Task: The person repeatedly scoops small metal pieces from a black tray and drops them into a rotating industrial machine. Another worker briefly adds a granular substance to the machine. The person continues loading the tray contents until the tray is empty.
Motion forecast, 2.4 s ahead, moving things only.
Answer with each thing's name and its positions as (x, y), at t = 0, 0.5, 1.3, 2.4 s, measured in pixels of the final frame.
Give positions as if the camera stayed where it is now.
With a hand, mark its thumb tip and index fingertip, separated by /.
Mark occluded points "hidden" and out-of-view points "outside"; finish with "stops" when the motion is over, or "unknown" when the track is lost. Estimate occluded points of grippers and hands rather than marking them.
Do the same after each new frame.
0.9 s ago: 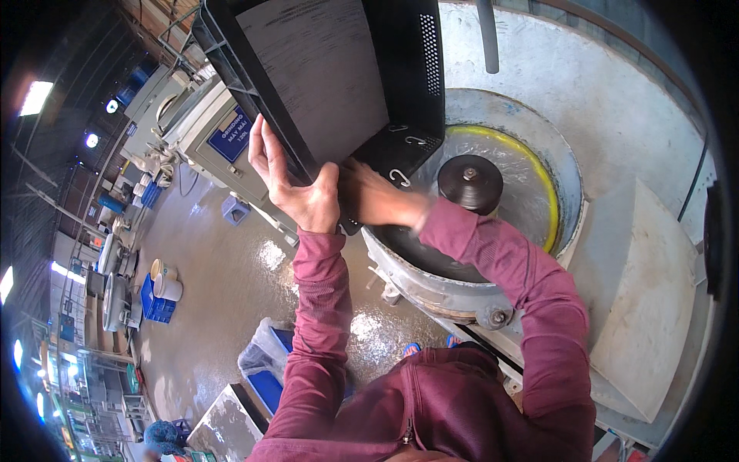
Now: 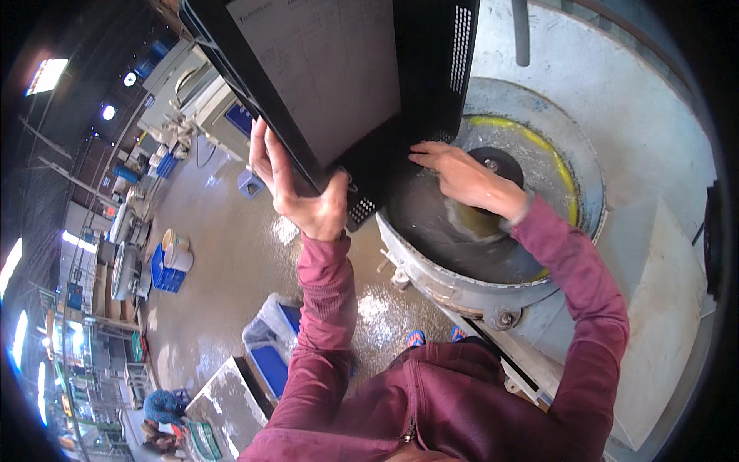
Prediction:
black plastic tray: (341, 87) (374, 108) (261, 288) (240, 326)
left hand: (334, 173)/(271, 119) (352, 150)/(294, 93) (264, 341)/(265, 336) (234, 346)/(233, 348)
right hand: (441, 169)/(410, 147) (455, 199)/(422, 194) (481, 173)/(433, 178) (232, 276)/(226, 238)

